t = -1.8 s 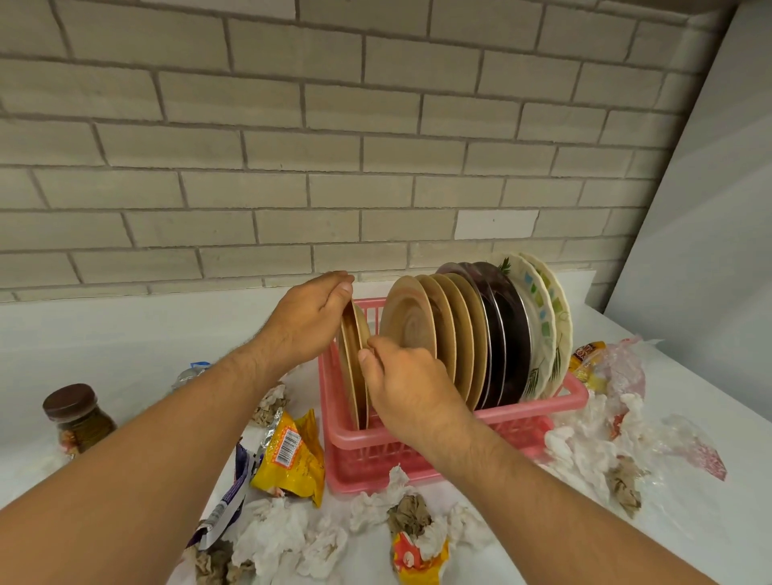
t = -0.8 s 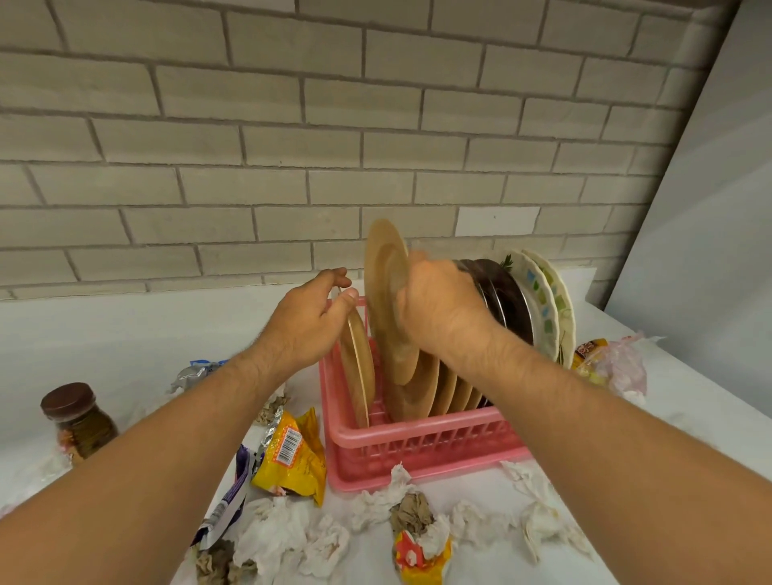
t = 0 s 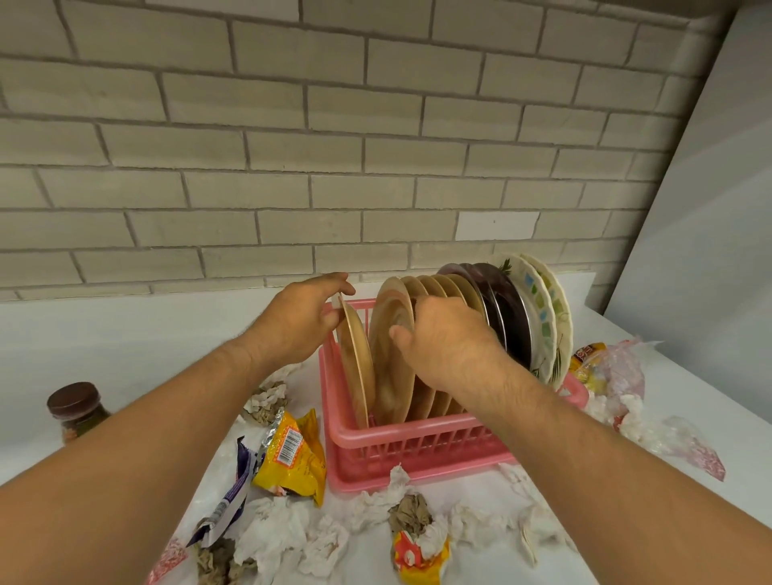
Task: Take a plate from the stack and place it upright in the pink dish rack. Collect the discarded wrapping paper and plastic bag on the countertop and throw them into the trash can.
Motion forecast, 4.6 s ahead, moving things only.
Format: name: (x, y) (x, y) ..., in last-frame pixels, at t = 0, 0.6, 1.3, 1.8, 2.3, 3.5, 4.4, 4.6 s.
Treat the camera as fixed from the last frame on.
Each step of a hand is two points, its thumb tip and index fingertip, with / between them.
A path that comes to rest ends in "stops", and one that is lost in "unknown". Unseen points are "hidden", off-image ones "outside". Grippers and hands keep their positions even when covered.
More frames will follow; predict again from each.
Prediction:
tan plate: (392, 350) (403, 336) stops
tan plate: (357, 362) (363, 337) (374, 365) (380, 356) stops
clear pink plastic bag: (622, 368) (622, 368) (622, 368) (622, 368) (622, 368) (622, 368) (652, 292) (644, 273)
left hand: (342, 307)/(355, 287) (357, 274)/(367, 255) (384, 291)/(392, 275) (384, 293)/(384, 271) (552, 425)/(550, 424) (696, 400)/(668, 378) (627, 293)/(633, 298) (628, 271)/(635, 260)
right hand: (397, 321)/(414, 333) (375, 349)/(368, 293) (379, 377)/(386, 343) (401, 367)/(405, 351) (647, 466)/(631, 469) (749, 404)/(729, 402) (679, 367)/(666, 362) (674, 364)/(659, 360)

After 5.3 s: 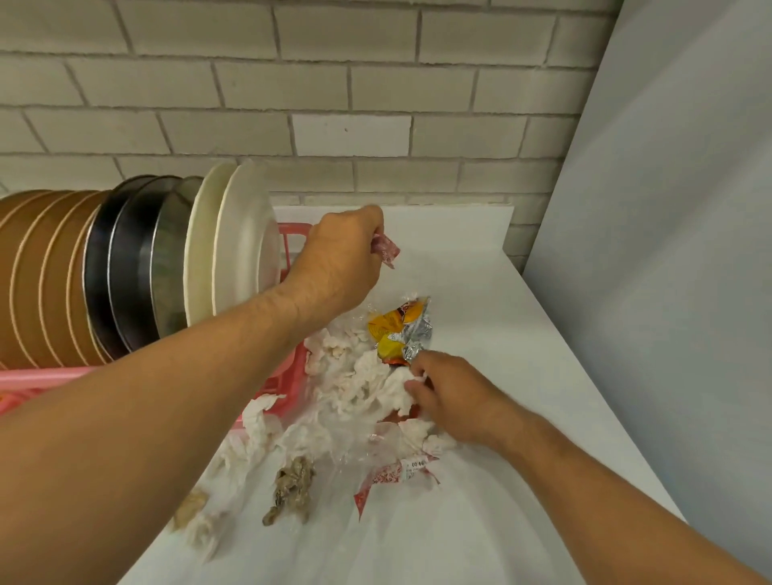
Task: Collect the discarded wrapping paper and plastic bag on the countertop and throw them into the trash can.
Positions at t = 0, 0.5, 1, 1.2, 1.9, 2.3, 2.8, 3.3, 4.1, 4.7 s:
clear pink plastic bag: (385, 248) (375, 251) (388, 242) (387, 264) (373, 231) (209, 331) outside outside outside outside
crumpled white tissue: (398, 390) (464, 339) (468, 335) (469, 334) (477, 326) (345, 408) outside outside outside outside
left hand: (366, 242)/(376, 237) (355, 266)/(375, 224) (425, 274)/(391, 232) (400, 267)/(385, 256) (410, 271)/(388, 196) (232, 325)/(262, 308) outside outside outside outside
right hand: (406, 379)/(415, 383) (483, 332)/(472, 354) (439, 402)/(424, 385) (411, 440)/(396, 405) (441, 312)/(447, 323) (342, 368)/(336, 376) outside outside outside outside

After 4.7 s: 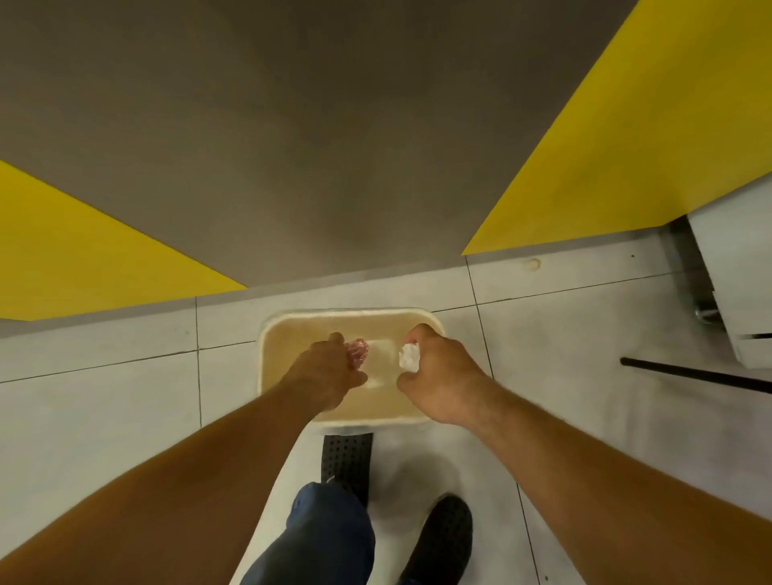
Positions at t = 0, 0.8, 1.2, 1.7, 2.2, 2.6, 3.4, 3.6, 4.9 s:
clear pink plastic bag: (357, 352) (338, 396) stops
crumpled white tissue: (409, 357) (383, 363) stops
left hand: (365, 374)/(339, 347) (332, 252)/(329, 280) unknown
right hand: (403, 372)/(402, 341) (529, 248)/(516, 215) unknown

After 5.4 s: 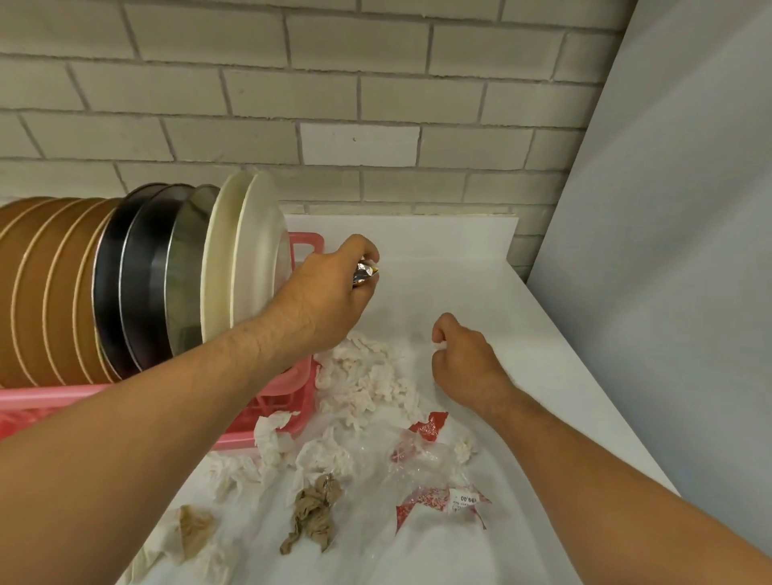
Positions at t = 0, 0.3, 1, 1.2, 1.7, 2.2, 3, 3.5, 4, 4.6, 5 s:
yellow and silver foil wrapper: (364, 271) (360, 279) (359, 285) (360, 277) (287, 275) outside outside outside outside outside outside
twisted white tissue strip: (368, 353) (368, 353) (396, 323) (425, 298) (302, 368) hidden outside outside outside hidden hidden
left hand: (372, 271)/(374, 264) (378, 266)/(364, 284) (384, 273)/(350, 307) (388, 265)/(351, 300) (326, 259)/(284, 306) outside outside outside outside outside outside
right hand: (448, 353)/(435, 349) (394, 316)/(402, 330) (410, 298)/(401, 300) (427, 258)/(414, 270) (408, 256)/(391, 262) (150, 494)/(132, 501) outside outside outside outside outside

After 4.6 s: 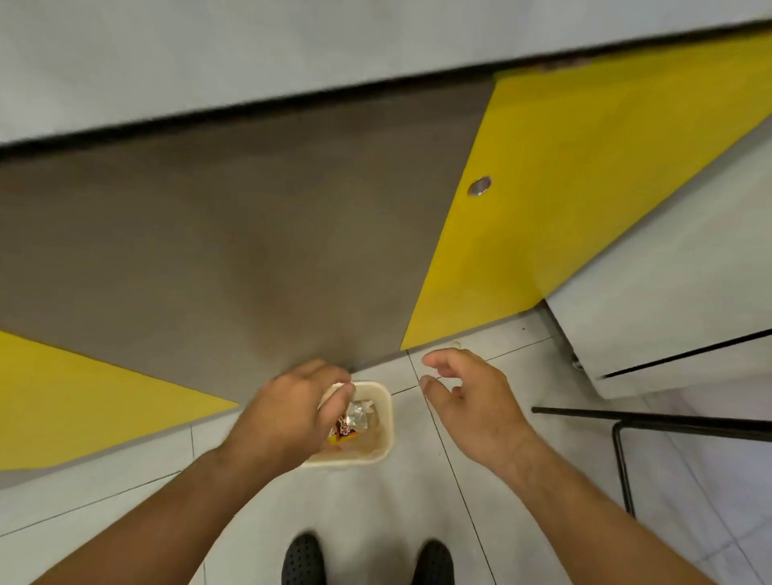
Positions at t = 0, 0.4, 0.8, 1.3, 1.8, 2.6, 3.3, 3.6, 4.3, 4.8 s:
right hand: (424, 375)/(419, 359) outside unknown

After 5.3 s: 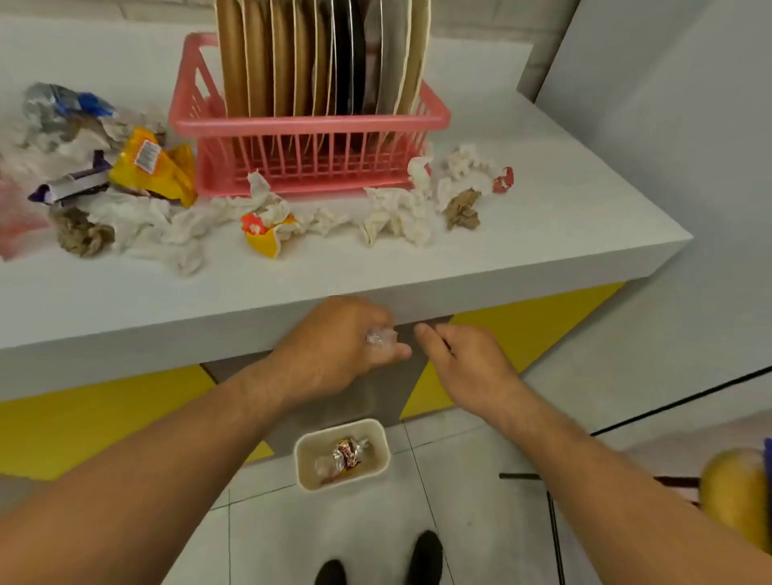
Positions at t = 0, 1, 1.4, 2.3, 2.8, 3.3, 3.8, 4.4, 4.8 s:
small white tissue wad: hidden hidden (358, 452) (353, 468) (353, 468) hidden hidden hidden hidden
clear plastic bag with red print and label: (381, 338) (335, 477) (364, 457) (361, 450) (361, 450) hidden hidden hidden hidden
left hand: (414, 350)/(380, 350) (338, 479)/(324, 488) (356, 461)/(355, 449) (356, 447)/(351, 443) (425, 369)/(414, 355) (524, 213)/(495, 206) (510, 121)/(496, 124) (506, 136)/(505, 129) (502, 164)/(498, 158)
right hand: (418, 326)/(447, 367) (363, 465)/(364, 434) (392, 458)/(389, 437) (393, 447)/(390, 434) (452, 376)/(448, 358) (564, 231)/(554, 217) (565, 162)/(555, 151) (500, 174)/(507, 177) (539, 171)/(539, 176)

